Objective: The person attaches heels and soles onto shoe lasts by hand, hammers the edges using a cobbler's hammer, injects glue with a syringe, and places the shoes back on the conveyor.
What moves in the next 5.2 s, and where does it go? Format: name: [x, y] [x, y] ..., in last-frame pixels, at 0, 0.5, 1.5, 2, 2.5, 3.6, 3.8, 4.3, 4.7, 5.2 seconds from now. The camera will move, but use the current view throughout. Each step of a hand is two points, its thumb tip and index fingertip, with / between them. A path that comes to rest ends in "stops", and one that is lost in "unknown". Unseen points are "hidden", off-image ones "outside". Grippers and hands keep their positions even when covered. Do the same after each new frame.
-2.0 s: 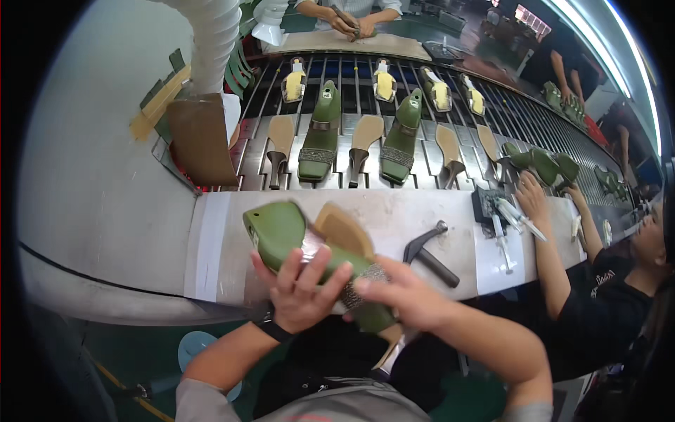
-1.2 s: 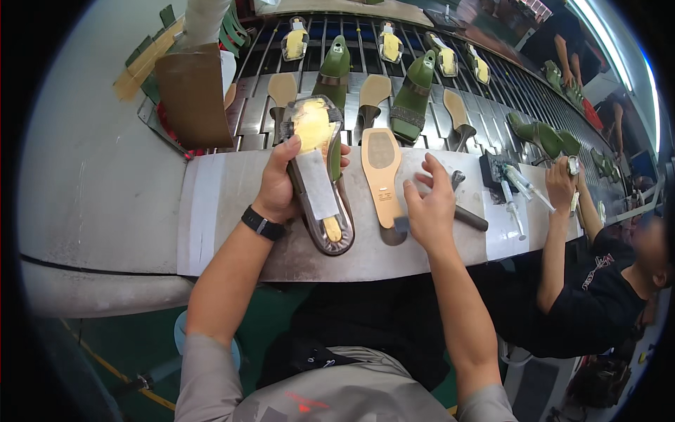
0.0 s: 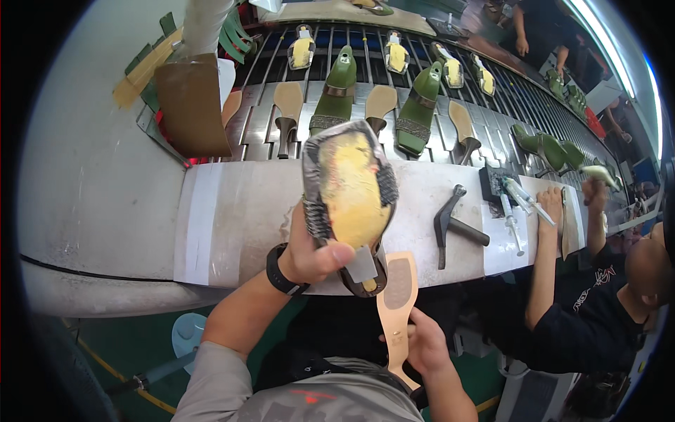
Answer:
green shoe last with metallic sandal upper: [350, 206] [369, 237] [341, 260] [358, 271] [352, 274] [323, 253] [317, 246] [291, 238] [267, 242] [271, 244]
tan sole with metallic high heel: [398, 316] [380, 316] [395, 304] [431, 309] [418, 215] [391, 186] [378, 178] [397, 284] [323, 304] [304, 294]
left hand: [349, 249]/[350, 163] [375, 241]/[402, 189] [297, 197]/[388, 200] [336, 265]/[324, 209] [311, 236]/[325, 215] [218, 134]/[213, 143] [238, 139]/[247, 136] [292, 207]/[319, 150] [239, 286]/[324, 200] [275, 330]/[318, 216]
right hand: [422, 314]/[397, 304] [383, 330]/[371, 336] [394, 322]/[368, 281] [439, 324]/[428, 280] [361, 259]/[387, 213] [321, 238]/[361, 194] [316, 230]/[352, 188] [405, 287]/[371, 263] [315, 318]/[301, 305] [310, 315]/[293, 298]

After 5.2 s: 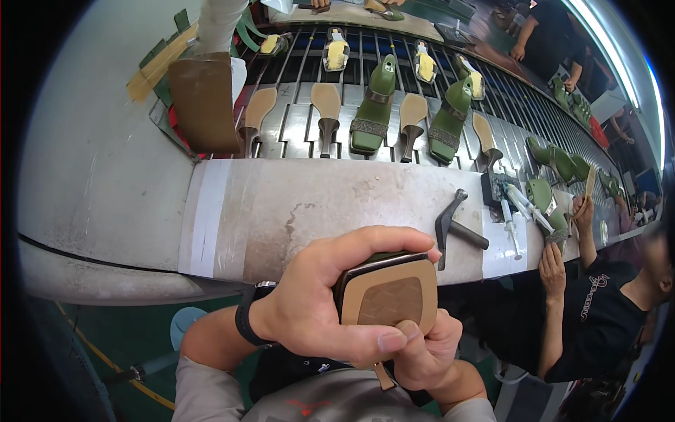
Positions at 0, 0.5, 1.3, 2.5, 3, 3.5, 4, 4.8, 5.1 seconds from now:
green shoe last with metallic sandal upper: [378, 264] [368, 271] [373, 252] [309, 263] [337, 229] [334, 231] [333, 202] [368, 194] [341, 234]
tan sole with metallic high heel: [390, 304] [384, 318] [416, 261] [302, 319] [306, 256] [367, 219] [301, 210] [328, 224] [386, 229]
left hand: [391, 342]/[418, 237] [381, 318]/[410, 242] [388, 160]/[436, 167] [271, 280]/[301, 252] [305, 158]/[322, 166] [382, 109]/[388, 116] [315, 111]/[328, 113] [369, 109]/[355, 134] [411, 132]/[400, 111]
right hand: [398, 322]/[375, 307] [393, 324]/[371, 315] [437, 253]/[410, 240] [315, 332]/[322, 327] [316, 289]/[332, 301] [378, 227]/[354, 242] [306, 241]/[324, 264] [325, 261]/[332, 268] [394, 230]/[362, 244]

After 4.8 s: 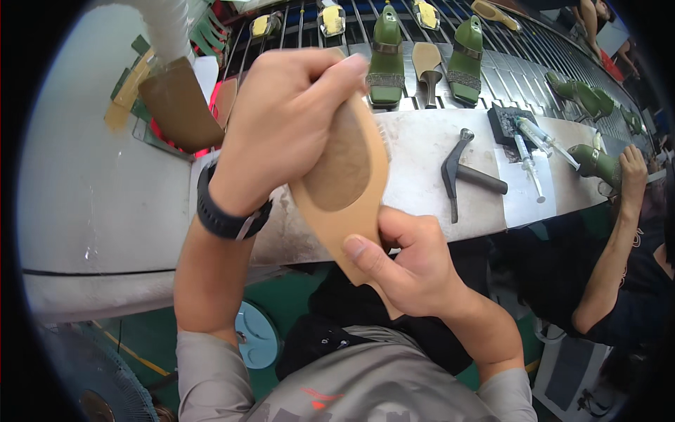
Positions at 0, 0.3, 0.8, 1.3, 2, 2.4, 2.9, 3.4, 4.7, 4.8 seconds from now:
green shoe last with metallic sandal upper: [382, 153] [363, 200] [341, 192] [398, 199] [338, 195] [331, 190] [330, 203] [355, 210] [355, 218] [354, 218]
tan sole with metallic high heel: [343, 195] [408, 190] [378, 186] [402, 162] [359, 207] [352, 195] [349, 210] [383, 210] [384, 202] [382, 198]
left hand: [360, 59]/[354, 90] [417, 76]/[400, 56] [400, 44]/[375, 83] [288, 153]/[329, 149] [301, 110]/[369, 142] [314, 110]/[371, 141] [351, 145]/[366, 147] [367, 118]/[379, 124] [370, 123]/[372, 132] [369, 123]/[373, 130]
right hand: [348, 235]/[357, 240] [416, 192]/[383, 212] [395, 176]/[394, 177] [498, 200]/[471, 181] [367, 191]/[349, 158] [367, 193]/[357, 164] [355, 180]/[343, 163] [373, 156]/[404, 163] [360, 188]/[366, 170] [365, 195]/[366, 165]

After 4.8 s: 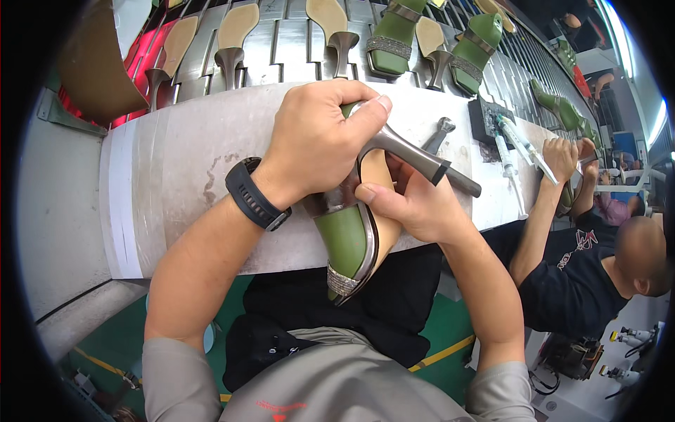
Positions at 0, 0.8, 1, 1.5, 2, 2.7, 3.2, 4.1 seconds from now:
green shoe last with metallic sandal upper: [343, 216] [304, 215] [292, 204] [281, 215] [281, 211] [283, 209] [320, 201] [321, 199]
tan sole with metallic high heel: [380, 195] [340, 199] [298, 206] [284, 256] [284, 258] [288, 287] [318, 264] [327, 258]
left hand: [381, 101]/[375, 108] [298, 175]/[275, 106] [267, 231]/[212, 162] [290, 290]/[264, 212] [295, 279]/[280, 214] [299, 273]/[292, 226] [312, 267]/[316, 198] [312, 259]/[320, 200]
right hand: [360, 190]/[357, 149] [331, 191]/[341, 145] [352, 196]/[358, 140] [324, 261]/[320, 178] [305, 270]/[302, 184] [297, 271]/[303, 193] [330, 255]/[331, 177] [347, 239]/[337, 184]

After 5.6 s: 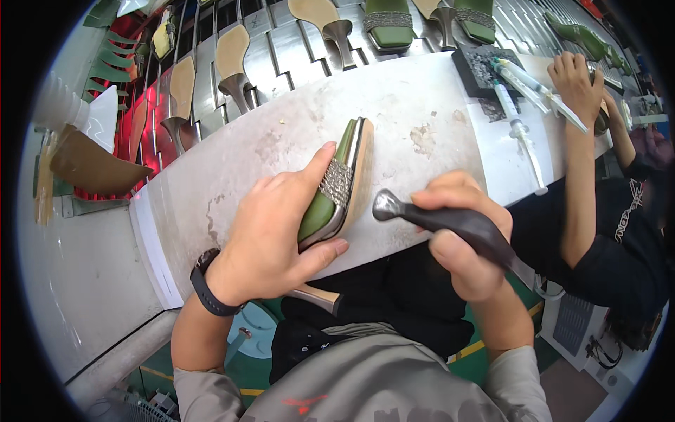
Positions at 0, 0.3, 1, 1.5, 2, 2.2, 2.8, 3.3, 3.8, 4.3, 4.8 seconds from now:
green shoe last with metallic sandal upper: [322, 200] [330, 203] [325, 208] [321, 212] [299, 218] [299, 218] [298, 220] [291, 232] [303, 228] [311, 210] [304, 217]
tan sole with metallic high heel: [351, 211] [357, 184] [346, 220] [341, 231] [297, 271] [286, 278] [312, 249] [293, 266] [290, 291] [287, 299] [320, 237]
black cobbler's hammer: [454, 224] [435, 213] [425, 209] [351, 320] [338, 323] [323, 322] [403, 295] [387, 280] [296, 350] [429, 283] [414, 149]
left hand: [333, 244]/[327, 139] [331, 243]/[334, 138] [330, 244]/[325, 142] [328, 248]/[323, 146] [294, 230]/[297, 179] [295, 235]/[297, 185] [314, 250]/[304, 156] [295, 214]/[292, 167] [292, 205]/[294, 194] [334, 243]/[301, 145] [319, 242]/[299, 155]
right hand: [426, 233]/[419, 193] [391, 228]/[385, 184] [381, 221]/[375, 181] [323, 295]/[326, 270] [316, 296]/[312, 277] [310, 309]/[302, 284] [362, 299]/[366, 253] [349, 272]/[349, 234] [290, 311]/[284, 295] [406, 274]/[407, 227] [361, 128]/[354, 114]

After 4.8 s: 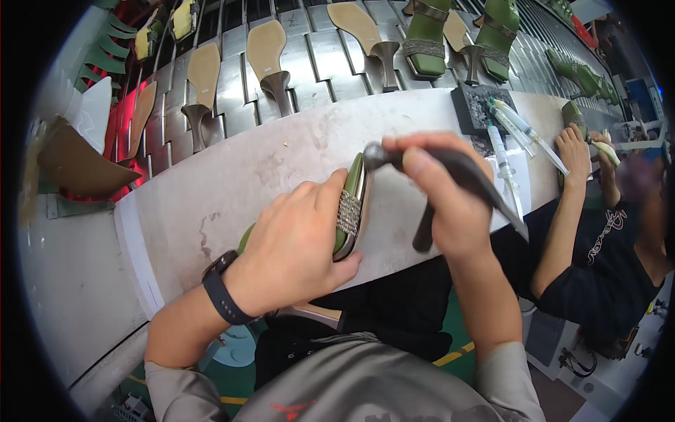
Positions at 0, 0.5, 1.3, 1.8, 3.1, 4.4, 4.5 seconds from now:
green shoe last with metallic sandal upper: [340, 224] [275, 279] [267, 323] [274, 279] [284, 277] [294, 274] [287, 273]
tan sole with metallic high heel: [353, 243] [329, 288] [307, 312] [308, 263] [307, 257] [335, 270] [333, 274]
black cobbler's hammer: [448, 174] [485, 261] [428, 408] [392, 336] [391, 382] [323, 219] [334, 217]
left hand: [349, 247]/[341, 167] [345, 301]/[317, 163] [365, 366]/[296, 383] [332, 316]/[302, 320] [344, 323]/[328, 327] [356, 330]/[347, 339] [351, 332]/[343, 336]
right hand: [410, 153]/[402, 140] [458, 244]/[452, 201] [383, 410]/[373, 381] [383, 339]/[370, 315] [358, 380]/[363, 355] [293, 246]/[295, 225] [300, 247]/[299, 230]

